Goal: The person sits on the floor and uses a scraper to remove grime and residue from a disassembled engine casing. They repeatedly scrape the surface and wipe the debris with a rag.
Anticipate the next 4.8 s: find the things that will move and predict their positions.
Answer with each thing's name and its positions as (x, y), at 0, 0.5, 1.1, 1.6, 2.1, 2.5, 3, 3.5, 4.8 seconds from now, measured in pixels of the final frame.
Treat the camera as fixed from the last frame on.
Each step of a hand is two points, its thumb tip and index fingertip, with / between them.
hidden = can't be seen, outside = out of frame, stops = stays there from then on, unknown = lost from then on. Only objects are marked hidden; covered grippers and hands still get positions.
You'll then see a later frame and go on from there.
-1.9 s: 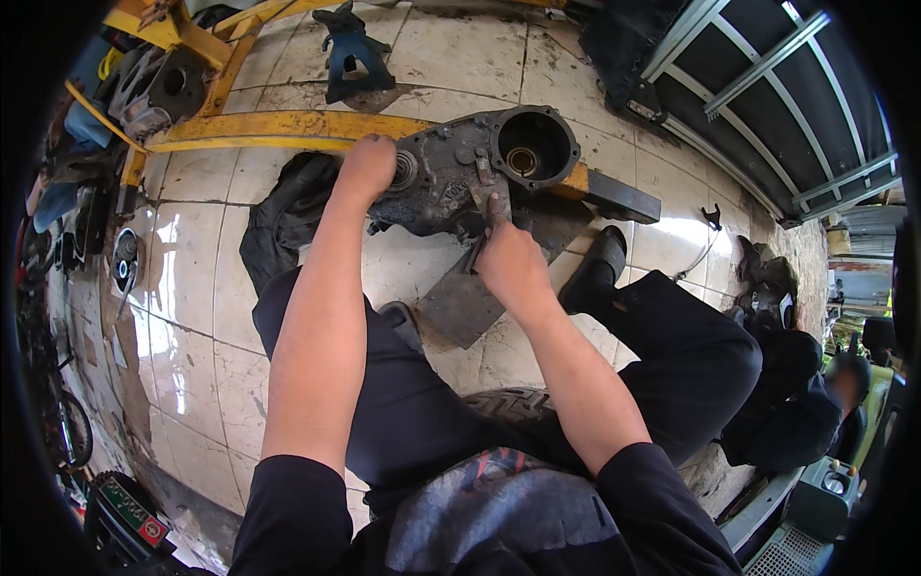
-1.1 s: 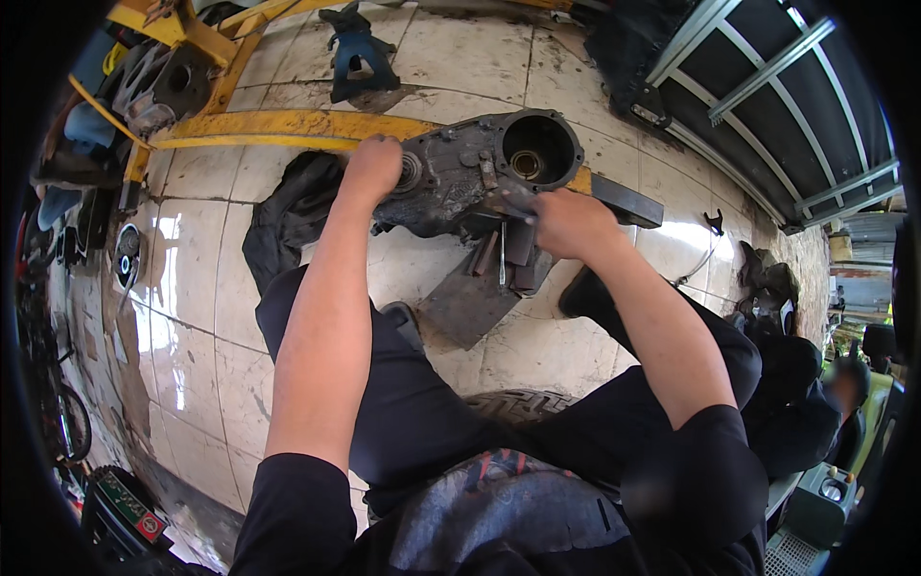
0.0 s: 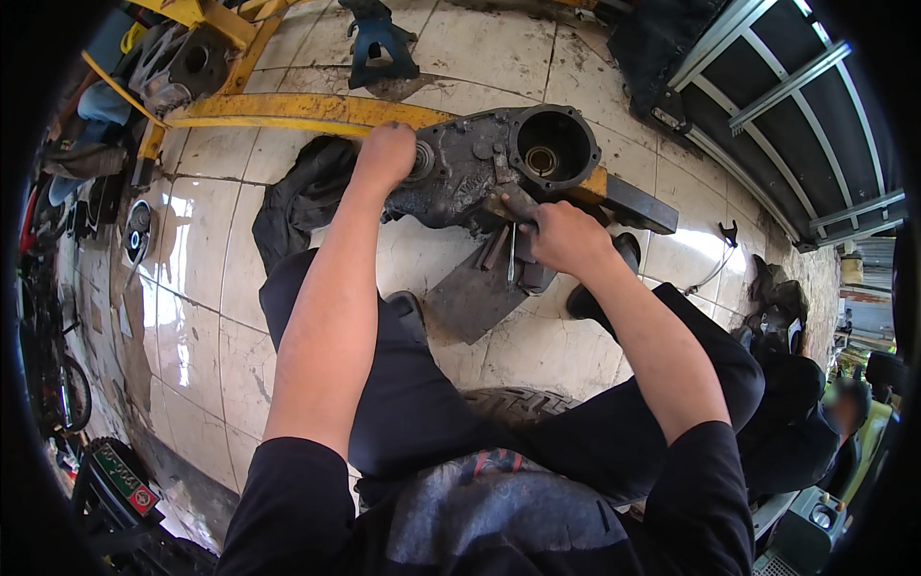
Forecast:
metal scraper: (514, 213) (477, 225) (471, 207) (458, 201) (465, 212) (469, 191) (459, 201) (466, 196) (473, 191)
right hand: (531, 234)/(534, 227) (487, 240)/(487, 234) (472, 224)/(483, 190) (456, 210)/(470, 191) (462, 218)/(481, 200) (465, 199)/(476, 194) (453, 212)/(478, 192) (454, 203)/(473, 190) (465, 206)/(475, 197)

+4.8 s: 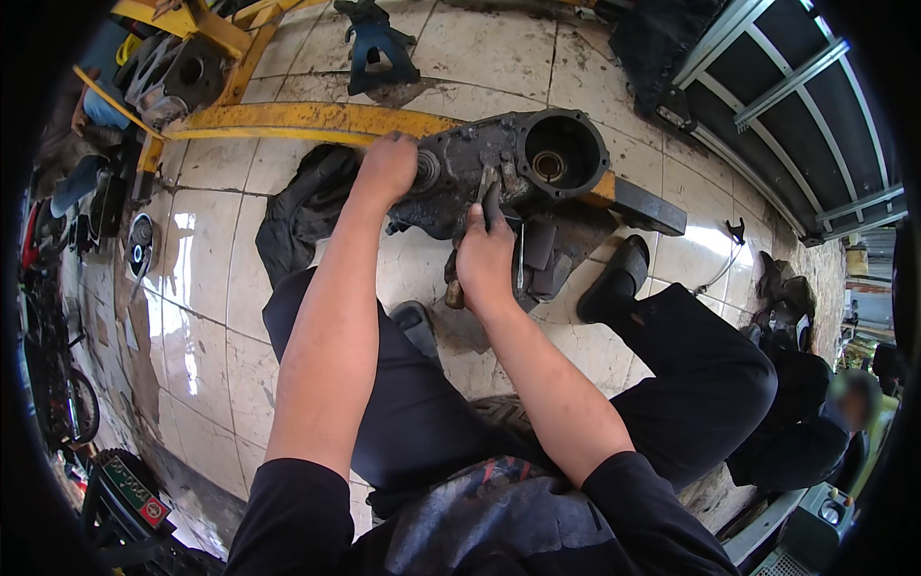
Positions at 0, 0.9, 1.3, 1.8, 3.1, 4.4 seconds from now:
metal scraper: (482, 199) (476, 201) (469, 219) (479, 204) (479, 200) (473, 198)
right hand: (474, 215)/(484, 204) (472, 212)/(476, 205) (464, 229)/(484, 206) (476, 219)/(493, 203) (470, 222)/(474, 221) (470, 212)/(477, 213)

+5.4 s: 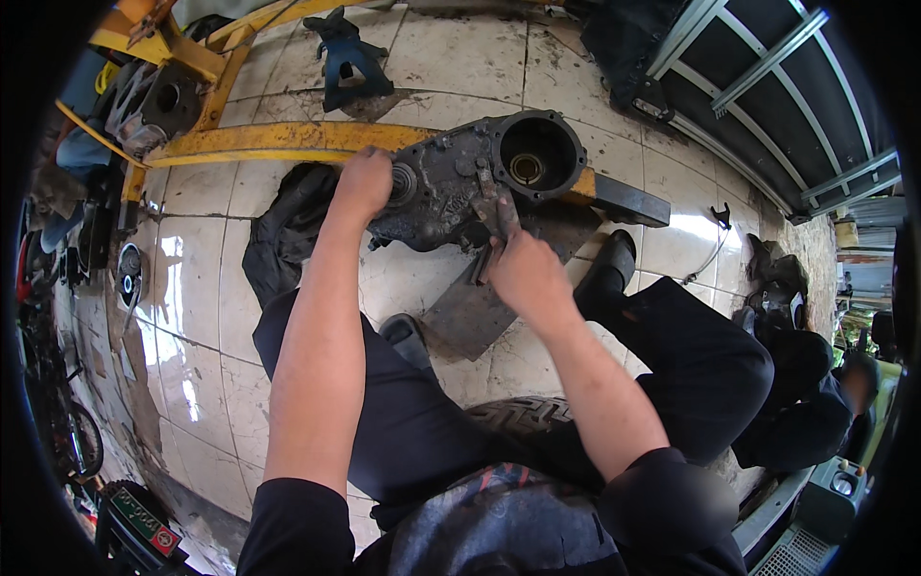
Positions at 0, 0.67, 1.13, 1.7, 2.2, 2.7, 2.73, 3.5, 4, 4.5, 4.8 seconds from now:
metal scraper: (492, 220) (505, 225) (506, 223) (514, 223) (517, 215) (516, 220) (517, 221) (509, 223) (495, 234) (480, 223) (496, 235)
right hand: (499, 249)/(507, 220) (521, 241)/(531, 239) (521, 237)/(535, 235) (531, 234)/(543, 231) (547, 225)/(552, 215) (548, 229)/(545, 218) (550, 228)/(548, 218) (529, 232)/(542, 225) (504, 251)/(517, 250) (490, 241)/(492, 216) (503, 265)/(512, 210)

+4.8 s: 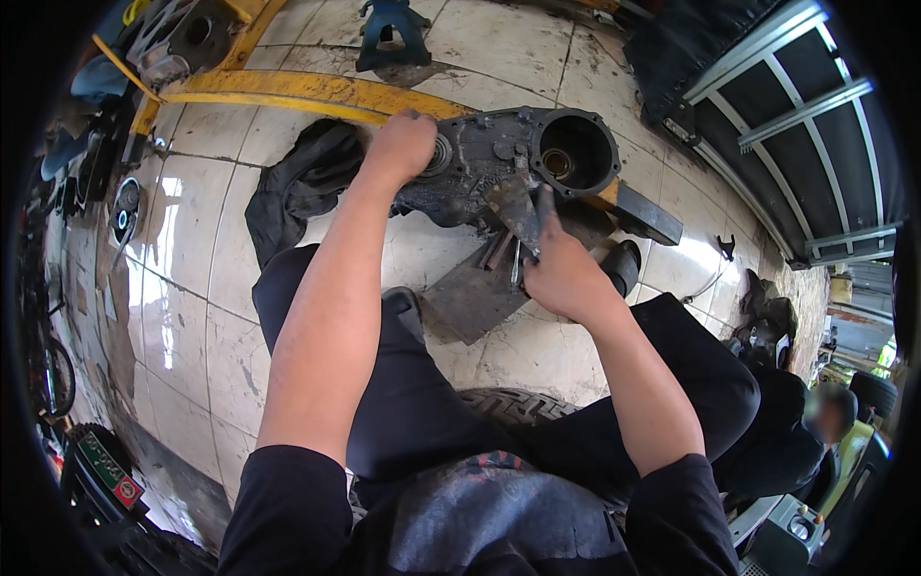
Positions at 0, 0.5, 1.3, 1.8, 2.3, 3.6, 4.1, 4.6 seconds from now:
metal scraper: (522, 223) (583, 185) (566, 196) (532, 208) (518, 220) (583, 201) (605, 140) (616, 143)
dark grey rag: (299, 181) (299, 181) (299, 181) (299, 181) (299, 181) (324, 189) (230, 146) (449, 148)
left hand: (426, 119)/(422, 124) (428, 117)/(423, 121) (427, 119)/(419, 122) (430, 115)/(423, 117) (437, 131)/(433, 129) (337, 224)/(304, 203) (129, 132)/(157, 96) (488, 179)/(483, 153)
right hand: (525, 255)/(542, 202) (572, 224)/(606, 176) (541, 233)/(552, 220) (524, 249)/(538, 235) (523, 252)/(539, 237) (585, 250)/(598, 247) (590, 187)/(597, 189) (600, 192)/(602, 188)

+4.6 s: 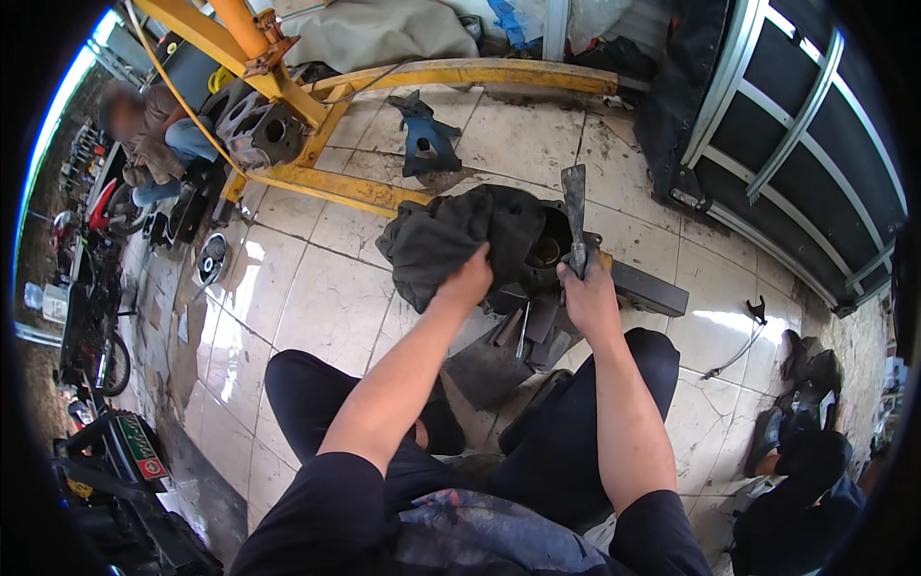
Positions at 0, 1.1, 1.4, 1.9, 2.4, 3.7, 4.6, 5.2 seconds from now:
metal scraper: (577, 223) (616, 220) (603, 218) (610, 216) (601, 212) (600, 213) (598, 217) (590, 213)
dark grey rag: (458, 242) (367, 184) (477, 261) (443, 215) (432, 196) (446, 240) (430, 268) (409, 264)
left hand: (486, 266)/(484, 245) (276, 115)/(277, 120) (464, 224)/(454, 224) (364, 149)/(376, 150) (476, 250)/(471, 231) (481, 235)/(474, 235) (412, 309)/(410, 292) (385, 285)/(377, 286)
right hand: (564, 269)/(571, 265) (596, 259)/(599, 260) (585, 255)/(590, 255) (591, 255)/(597, 257) (582, 254)/(588, 254) (583, 255)/(589, 254) (585, 258)/(592, 261) (578, 256)/(587, 261)

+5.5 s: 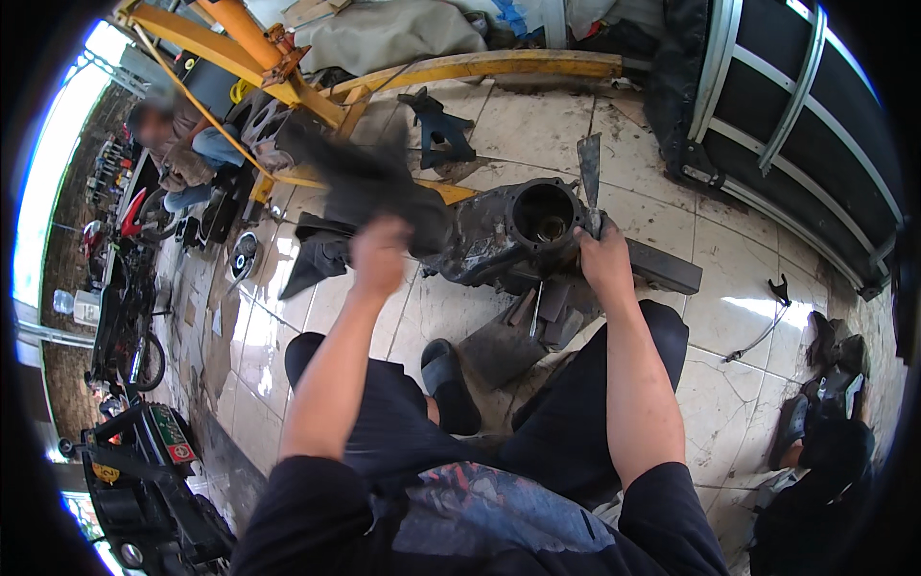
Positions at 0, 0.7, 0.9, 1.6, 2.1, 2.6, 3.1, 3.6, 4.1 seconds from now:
metal scraper: (590, 189) (588, 188) (600, 191) (575, 193) (587, 192) (600, 195) (627, 216) (589, 230) (586, 220)
dark grey rag: (367, 194) (391, 268) (314, 213) (392, 262) (473, 272) (106, 107) (360, 250) (379, 300) (351, 341)
left hand: (391, 232)/(398, 230) (359, 285)/(361, 284) (253, 231)/(262, 228) (369, 281)/(367, 275) (425, 301)/(425, 293) (126, 188)/(134, 170) (316, 246)/(313, 247) (350, 293)/(360, 294) (304, 180)/(298, 152)
right hand: (578, 229)/(587, 234) (585, 227)/(598, 225) (587, 232)/(597, 232) (570, 232)/(584, 227) (576, 234)/(588, 229) (584, 241)/(595, 237) (610, 255)/(618, 256) (583, 268)/(601, 272) (592, 243)/(595, 252)

